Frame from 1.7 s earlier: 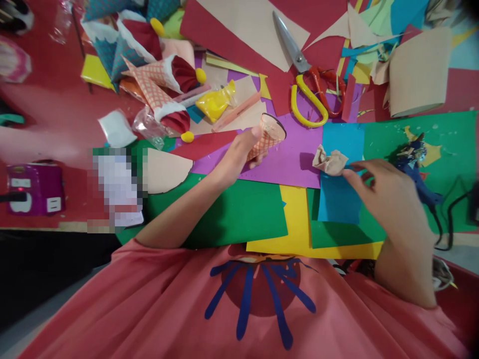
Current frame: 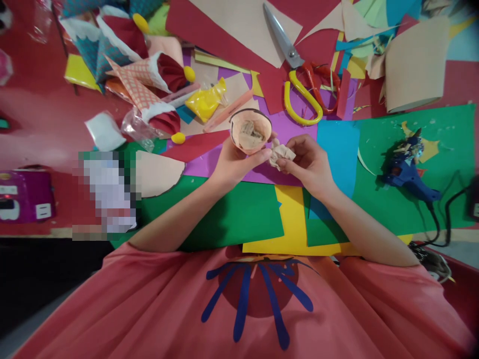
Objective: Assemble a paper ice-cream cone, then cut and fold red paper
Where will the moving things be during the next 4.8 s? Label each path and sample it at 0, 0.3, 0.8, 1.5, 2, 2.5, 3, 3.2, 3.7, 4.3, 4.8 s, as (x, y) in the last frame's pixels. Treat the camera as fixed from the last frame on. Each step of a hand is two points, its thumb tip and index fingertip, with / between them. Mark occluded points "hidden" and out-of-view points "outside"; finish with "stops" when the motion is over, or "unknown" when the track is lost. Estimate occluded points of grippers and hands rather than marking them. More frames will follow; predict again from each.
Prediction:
orange checkered paper cone: (250, 133) (253, 137) (256, 140) (268, 159) (265, 146) (270, 153) (271, 155) (272, 156) (272, 157) (272, 156) (273, 161)
crumpled beige paper wad: (281, 154) (281, 156) (280, 155) (302, 145) (323, 134) (288, 156) (289, 156) (285, 159) (282, 158) (282, 157) (280, 164)
left hand: (275, 152)/(268, 143) (278, 154)/(269, 148) (279, 154)/(271, 146) (274, 166)/(277, 151) (265, 157)/(268, 138) (270, 163)/(274, 143) (268, 162)/(276, 145) (265, 162)/(276, 146) (271, 163)/(277, 150) (270, 162)/(276, 148) (274, 165)/(280, 152)
right hand: (275, 162)/(288, 152) (274, 163)/(283, 145) (277, 161)/(280, 149) (284, 157)/(283, 158) (329, 131)/(329, 130) (292, 146)/(290, 150) (291, 145)/(292, 152) (288, 147)/(291, 154) (287, 152)/(286, 156) (289, 149)/(284, 154) (284, 155)/(287, 158)

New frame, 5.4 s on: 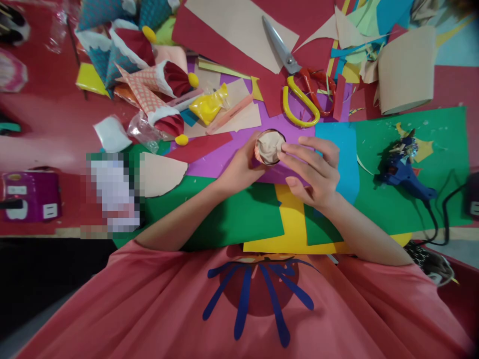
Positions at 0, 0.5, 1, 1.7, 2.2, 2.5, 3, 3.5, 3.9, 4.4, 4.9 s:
orange checkered paper cone: (269, 148) (269, 155) (270, 162) (270, 159) (272, 157) (274, 164) (278, 168) (266, 160) (267, 161) (268, 155) (263, 159)
crumpled beige paper wad: (269, 147) (271, 154) (266, 161) (268, 158) (275, 156) (277, 164) (281, 169) (265, 159) (265, 162) (267, 154) (261, 159)
left hand: (275, 163)/(277, 139) (276, 164)/(278, 146) (280, 171)/(281, 153) (279, 168)/(279, 150) (274, 167)/(277, 147) (279, 172)/(279, 154) (282, 179)/(284, 158) (279, 166)/(268, 142) (280, 170)/(274, 151) (280, 171)/(271, 139) (278, 161)/(270, 146)
right hand: (285, 180)/(278, 156) (281, 183)/(271, 154) (278, 188)/(265, 170) (280, 187)/(267, 168) (296, 165)/(287, 155) (283, 158)/(281, 151) (280, 160)/(284, 157) (284, 172)/(269, 150) (276, 178)/(263, 153) (292, 171)/(279, 150) (273, 178)/(260, 162)

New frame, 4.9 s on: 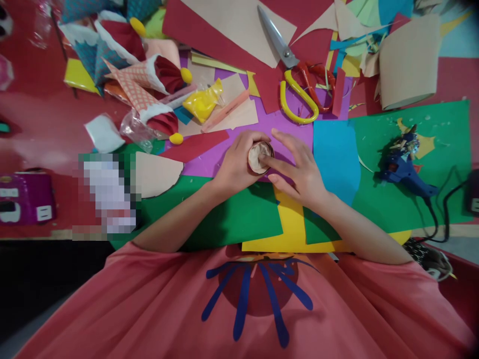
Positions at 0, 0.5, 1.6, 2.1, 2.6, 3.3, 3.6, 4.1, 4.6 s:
orange checkered paper cone: (260, 158) (260, 159) (270, 166) (270, 164) (272, 167) (271, 168) (271, 173) (271, 154) (271, 158)
crumpled beige paper wad: (257, 158) (258, 159) (270, 167) (271, 164) (273, 167) (274, 167) (274, 171) (272, 153) (275, 157)
left hand: (275, 159)/(267, 144) (272, 156)/(266, 147) (277, 166)/(276, 153) (281, 168)/(275, 154) (276, 170)/(277, 156) (280, 177)/(276, 156) (278, 177)/(277, 162) (272, 168)/(270, 141) (274, 173)/(278, 144)
right hand: (270, 177)/(256, 161) (272, 175)/(259, 158) (271, 163)/(274, 158) (276, 159)/(276, 160) (278, 158)/(277, 160) (268, 177)/(277, 136) (262, 179)/(264, 145) (303, 135)/(295, 147) (271, 170)/(275, 147)

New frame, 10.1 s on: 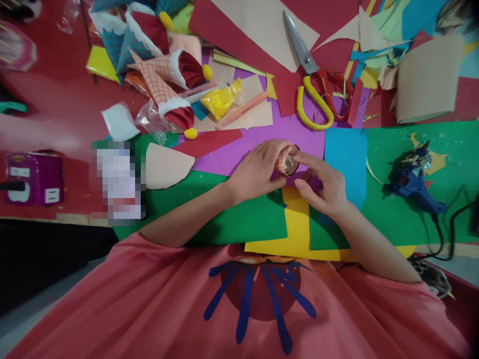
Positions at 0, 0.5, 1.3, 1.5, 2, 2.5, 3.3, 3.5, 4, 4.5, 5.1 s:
orange checkered paper cone: (287, 160) (286, 159) (283, 155) (284, 156) (289, 158) (288, 158) (283, 175) (283, 173) (283, 169) (283, 160) (256, 119)
crumpled beige paper wad: (290, 163) (289, 162) (287, 154) (288, 155) (292, 157) (291, 157) (284, 176) (284, 173) (284, 168) (286, 159) (263, 118)
left hand: (283, 175)/(292, 150) (281, 174)/(290, 149) (281, 171)/(288, 145) (282, 171)/(288, 144) (285, 176)/(293, 146) (286, 176)/(290, 144) (296, 194)/(294, 171) (298, 193)/(294, 168) (294, 190)/(294, 158) (291, 175)/(295, 148) (258, 137)/(260, 106)
right hand: (295, 182)/(289, 158) (296, 180)/(288, 162) (292, 182)/(280, 169) (295, 181)/(284, 173) (294, 176)/(290, 173) (311, 168)/(307, 166) (285, 197)/(274, 171) (289, 197)/(277, 173) (306, 186)/(291, 171) (310, 163)/(311, 164) (326, 147)/(320, 158)

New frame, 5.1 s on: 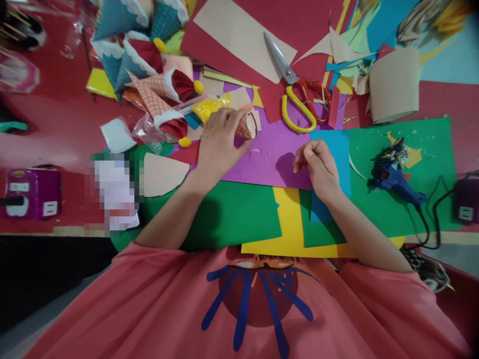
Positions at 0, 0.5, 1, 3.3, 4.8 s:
large red paper sheet: (221, 56) (221, 56) (221, 56) (197, 23) (313, 120)
left hand: (248, 142)/(248, 114) (234, 97)/(243, 90) (246, 81)/(250, 75) (33, 37)/(100, 55) (290, 196)/(291, 213)
right hand: (308, 147)/(305, 157) (305, 146)/(300, 163) (302, 148)/(292, 169) (272, 127)/(267, 143) (429, 93)/(351, 96)

